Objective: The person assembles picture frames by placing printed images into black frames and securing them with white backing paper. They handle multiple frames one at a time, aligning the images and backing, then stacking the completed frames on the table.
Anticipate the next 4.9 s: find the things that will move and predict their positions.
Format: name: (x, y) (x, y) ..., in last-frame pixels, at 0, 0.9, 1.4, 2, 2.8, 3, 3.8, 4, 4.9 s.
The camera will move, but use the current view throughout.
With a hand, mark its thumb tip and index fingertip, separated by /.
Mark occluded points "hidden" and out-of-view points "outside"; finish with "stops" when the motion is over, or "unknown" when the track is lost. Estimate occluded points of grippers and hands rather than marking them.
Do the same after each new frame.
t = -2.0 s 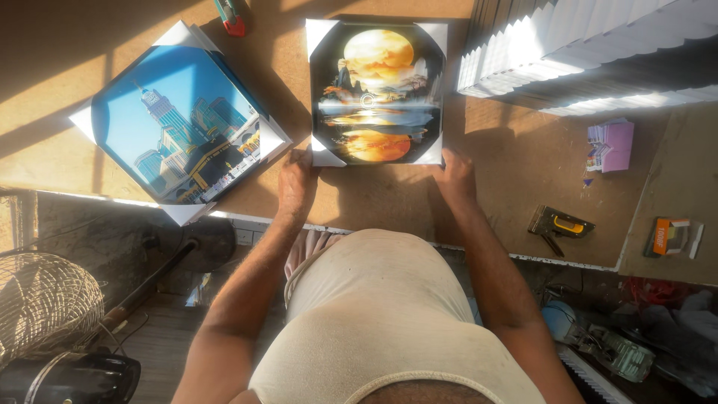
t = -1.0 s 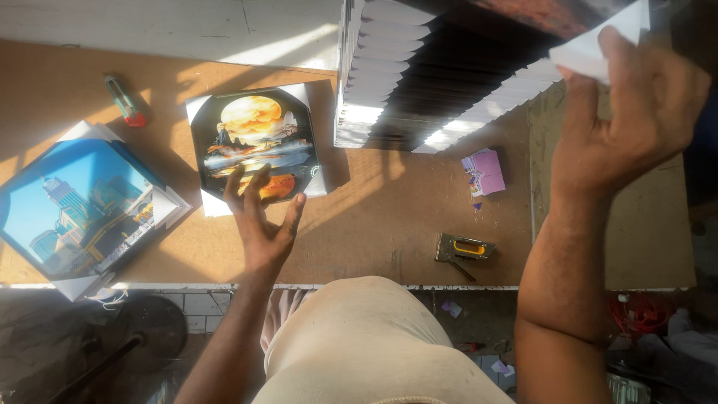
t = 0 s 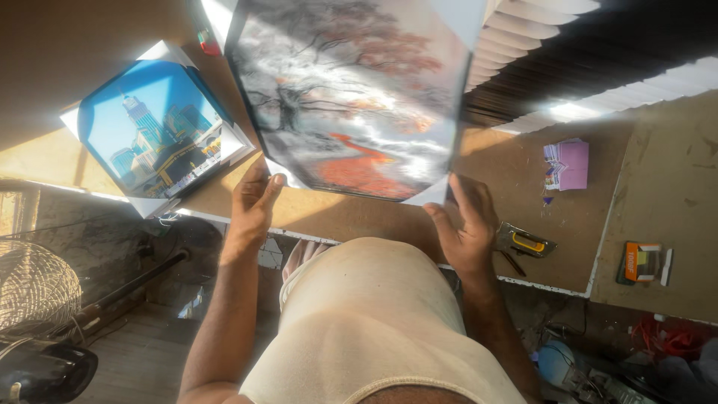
framed gray tree and red path picture: (350, 90) (374, 95) (378, 86) (370, 68) (370, 68) hidden hidden hidden hidden
framed cottage and red tree picture: hidden hidden hidden hidden (672, 62) (455, 92) (367, 75) (372, 59) (362, 75)
left hand: (284, 175)/(278, 152) (325, 166)/(317, 143) (319, 158)/(312, 135) (338, 133)/(313, 94) (442, 127)/(456, 85) (328, 154)/(332, 119) (317, 122)/(296, 104) (334, 126)/(307, 103) (326, 158)/(297, 121)
right hand: (432, 205)/(455, 175) (424, 161)/(436, 137) (429, 155)/(438, 153) (686, 17)/outside (706, 234)/outside (508, 223)/(536, 191) (433, 131)/(444, 106) (437, 121)/(451, 98) (410, 147)/(434, 117)

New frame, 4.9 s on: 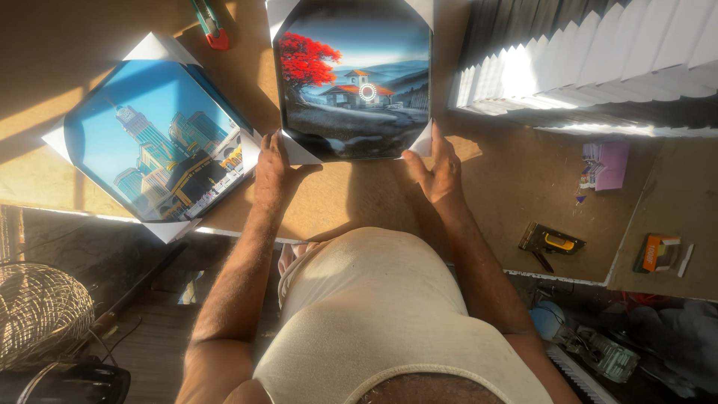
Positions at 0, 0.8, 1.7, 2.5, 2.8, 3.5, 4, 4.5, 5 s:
framed cottage and red tree picture: (355, 79) (358, 79) (361, 122) (386, 136) (386, 136) (386, 136) hidden hidden hidden
framed mountain lake picture with red trees: hidden hidden hidden hidden outside outside (322, 179) (333, 156) (334, 150)
left hand: (318, 167)/(283, 130) (306, 156)/(288, 147) (293, 194)/(286, 185) (287, 212)/(276, 185) (317, 195)/(308, 167) (350, 182)/(337, 144) (228, 214)/(231, 187) (260, 172)/(255, 156) (253, 158)/(248, 150)
right hand: (410, 155)/(435, 123) (415, 152)/(439, 147) (412, 200)/(427, 202) outside outside outside (407, 224)/(407, 196) (386, 216)/(401, 176) (405, 188)/(399, 174)

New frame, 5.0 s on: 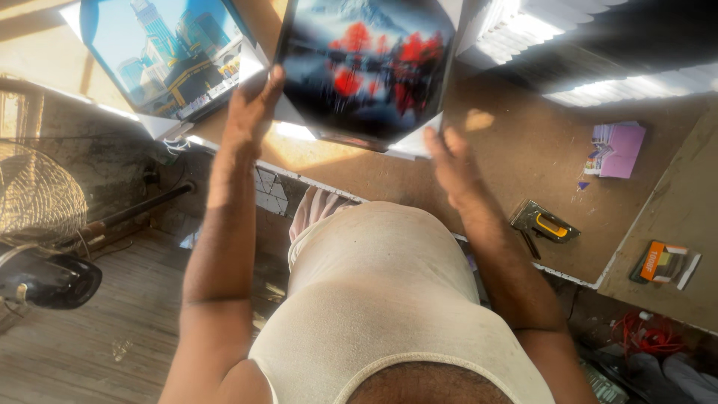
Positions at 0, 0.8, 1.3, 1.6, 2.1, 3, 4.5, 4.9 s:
framed gray tree and red path picture: hidden (392, 44) (392, 44) (392, 44) (386, 82) (399, 47) outside (383, 72)
framed mountain lake picture with red trees: (366, 62) (390, 134) (525, 171) (501, 167) (516, 149) stops
left hand: (281, 70)/(275, 70) (331, 162)/(328, 136) (452, 182)/(447, 127) (426, 150)/(415, 116) (302, 115)/(293, 100) (303, 91)/(295, 51) (328, 35)/outside (317, 120)/(314, 94)
right hand: (428, 127)/(423, 117) (445, 185)/(460, 154) (565, 223)/(568, 206) (549, 200)/(538, 198) (486, 171)/(499, 162) (443, 138)/(450, 124) (508, 87)/(523, 73) (432, 147)/(445, 125)

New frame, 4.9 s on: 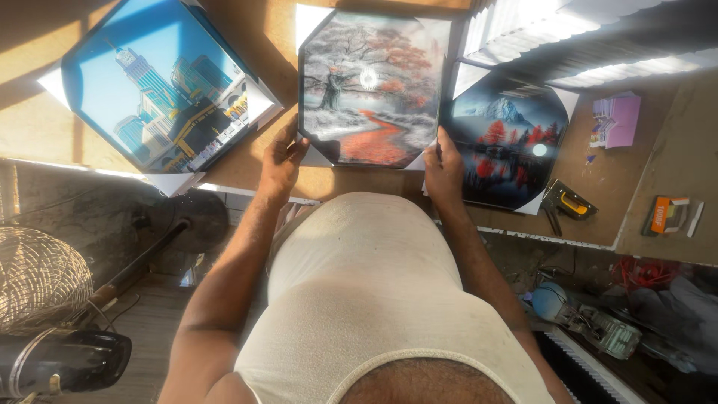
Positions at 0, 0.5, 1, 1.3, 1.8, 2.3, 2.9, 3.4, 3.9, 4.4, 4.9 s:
framed gray tree and red path picture: (371, 90) (367, 94) (360, 104) (364, 107) (372, 101) (418, 131) stops
framed red sunset tree picture: hidden hidden hidden hidden hidden hidden hidden outside (502, 169) (462, 164) (461, 144)
left hand: (307, 141)/(299, 115) (302, 144)/(296, 122) (319, 186)/(286, 131) (309, 180)/(285, 126) (307, 173)/(278, 120) (323, 188)/(274, 124) (317, 175)/(291, 132) (483, 213)/(477, 116) (422, 187)/(414, 163) (416, 181)/(393, 149) (392, 199)/(392, 155)
right hand: (429, 150)/(439, 125) (420, 147)/(433, 130) (410, 170)/(421, 141) (394, 190)/(433, 142) (394, 182)/(447, 129) (465, 150)/(506, 106) outside outside (574, 276)/(580, 213) (502, 224)/(519, 197) (488, 222)/(514, 199)

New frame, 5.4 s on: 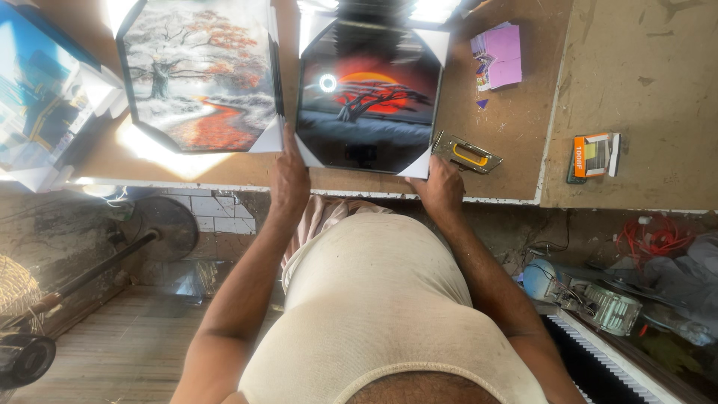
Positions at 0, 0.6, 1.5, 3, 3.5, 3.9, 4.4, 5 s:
framed gray tree and red path picture: (202, 76) (202, 76) (202, 76) (289, 32) (228, 44) stops
framed red sunset tree picture: (369, 98) (362, 93) (361, 95) (429, 89) (423, 129) stops
framed fiery ship picture: hidden hidden hidden hidden hidden outside outside (337, 87)
left hand: (293, 161)/(283, 125) (302, 163)/(294, 142) (236, 149)/(223, 137) (251, 41)/(216, 25) (235, 57)/(190, 27) (254, 81)/(241, 49) (256, 58)/outside (246, 168)/(249, 120)
right hand: (406, 175)/(426, 165) (408, 170)/(429, 165) (431, 145)/(438, 145) (492, 88)/(494, 98) outside outside (409, 170)/(437, 139) (431, 174)/(427, 159)

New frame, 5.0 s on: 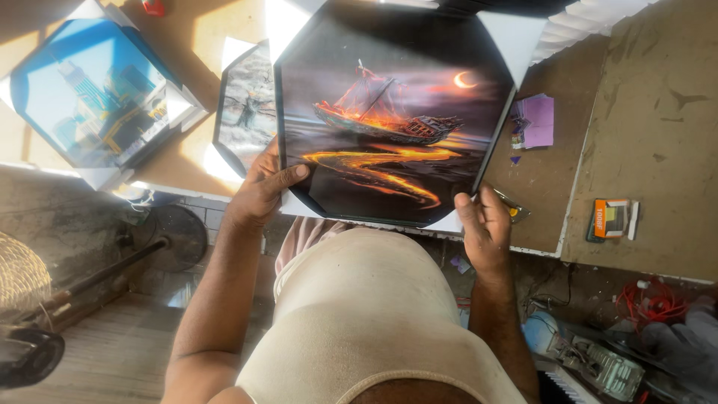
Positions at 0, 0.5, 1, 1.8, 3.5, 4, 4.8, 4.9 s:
framed fiery ship picture: (390, 116) (336, 140) (274, 137) (304, 132) (289, 96) (289, 96) (238, 91) (239, 90)
framed seaside house picture: hidden hidden hidden hidden hidden (628, 4) (377, 135) (374, 128)
left hand: (305, 171)/(311, 133) (274, 172)/(273, 135) (207, 153)/(207, 133) (255, 201)/(224, 127) (274, 188)/(227, 130) (268, 180)/(230, 135) (207, 116)/(161, 91) (208, 117)/(171, 96)
right hand: (461, 199)/(457, 187) (397, 208)/(404, 185) (333, 206)/(341, 183) (335, 219)/(361, 169) unknown

